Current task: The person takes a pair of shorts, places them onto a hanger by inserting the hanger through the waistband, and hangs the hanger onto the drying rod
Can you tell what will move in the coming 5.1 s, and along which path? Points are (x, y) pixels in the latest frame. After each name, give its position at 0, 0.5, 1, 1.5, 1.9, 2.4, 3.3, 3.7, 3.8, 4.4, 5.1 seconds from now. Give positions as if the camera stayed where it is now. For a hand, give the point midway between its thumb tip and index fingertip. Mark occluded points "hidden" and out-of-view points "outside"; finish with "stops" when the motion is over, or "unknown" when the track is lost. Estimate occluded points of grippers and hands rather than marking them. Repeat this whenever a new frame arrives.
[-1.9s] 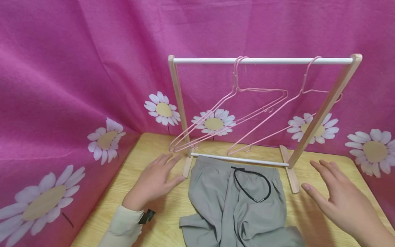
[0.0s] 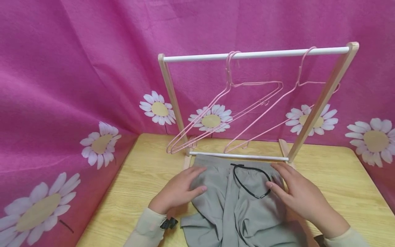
left hand: (209, 175) (214, 182) (216, 186) (216, 189) (216, 192) (216, 195) unknown
right hand: (267, 171) (260, 172) (259, 168) (260, 166) (261, 166) (262, 164) (269, 164) stops

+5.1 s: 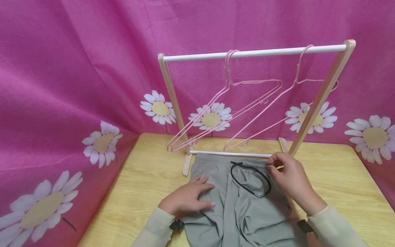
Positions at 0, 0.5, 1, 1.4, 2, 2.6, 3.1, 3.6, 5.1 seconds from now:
right hand: (268, 164) (264, 164) (262, 162) (262, 164) (261, 166) (261, 167) (260, 169) (261, 172) (259, 176)

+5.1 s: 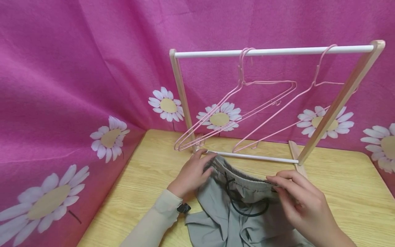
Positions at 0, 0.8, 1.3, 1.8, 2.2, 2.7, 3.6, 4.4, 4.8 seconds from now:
gray drawstring shorts: (243, 208) (244, 209) (244, 210) (245, 210) (246, 210) (247, 210) (251, 212) (254, 213) (255, 214)
left hand: (217, 159) (214, 163) (212, 162) (208, 162) (206, 164) (202, 167) (200, 169) (198, 173) (198, 174)
right hand: (271, 181) (275, 182) (276, 183) (280, 182) (284, 182) (287, 181) (299, 180) (309, 179) (313, 179)

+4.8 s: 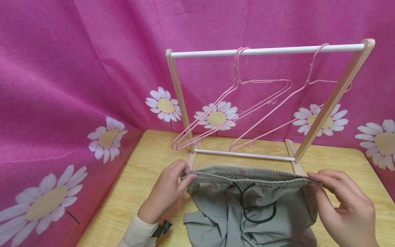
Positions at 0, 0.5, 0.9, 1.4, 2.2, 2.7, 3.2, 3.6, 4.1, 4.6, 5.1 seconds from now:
left hand: (195, 173) (195, 174) (195, 175) (195, 175) (199, 183) (197, 184) (198, 189) (198, 179) (194, 167) (191, 162) (193, 162)
right hand: (308, 175) (313, 176) (316, 177) (318, 178) (320, 179) (316, 179) (323, 178) (326, 176) (330, 172) stops

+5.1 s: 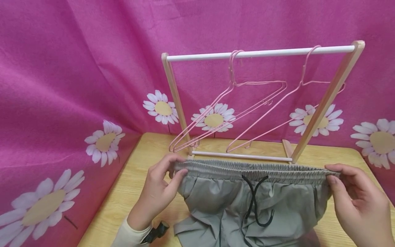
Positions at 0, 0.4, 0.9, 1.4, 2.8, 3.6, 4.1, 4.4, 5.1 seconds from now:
gray drawstring shorts: (253, 205) (258, 208) (267, 212) (269, 215) (275, 214) (287, 216) (293, 217) (295, 219) (295, 220)
left hand: (190, 164) (194, 168) (202, 176) (204, 180) (210, 185) (222, 191) (228, 196) (233, 198) (236, 200)
right hand: (326, 169) (333, 168) (344, 166) (341, 168) (344, 172) (360, 172) (364, 172) (366, 172) (363, 175)

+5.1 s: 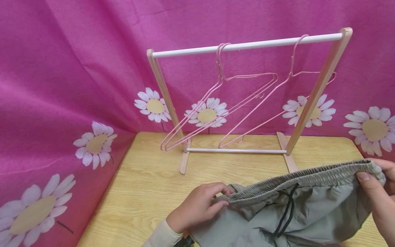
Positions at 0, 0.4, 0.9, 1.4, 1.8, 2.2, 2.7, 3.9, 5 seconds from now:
pink wire hanger: (289, 78) (289, 78) (289, 78) (289, 78) (289, 78) (289, 78) (289, 77) (289, 78) (282, 71)
left hand: (231, 196) (227, 185) (220, 164) (223, 150) (230, 140) (234, 133) (238, 135) (235, 132) (228, 127)
right hand: (354, 164) (353, 164) (351, 165) (348, 165) (347, 166) stops

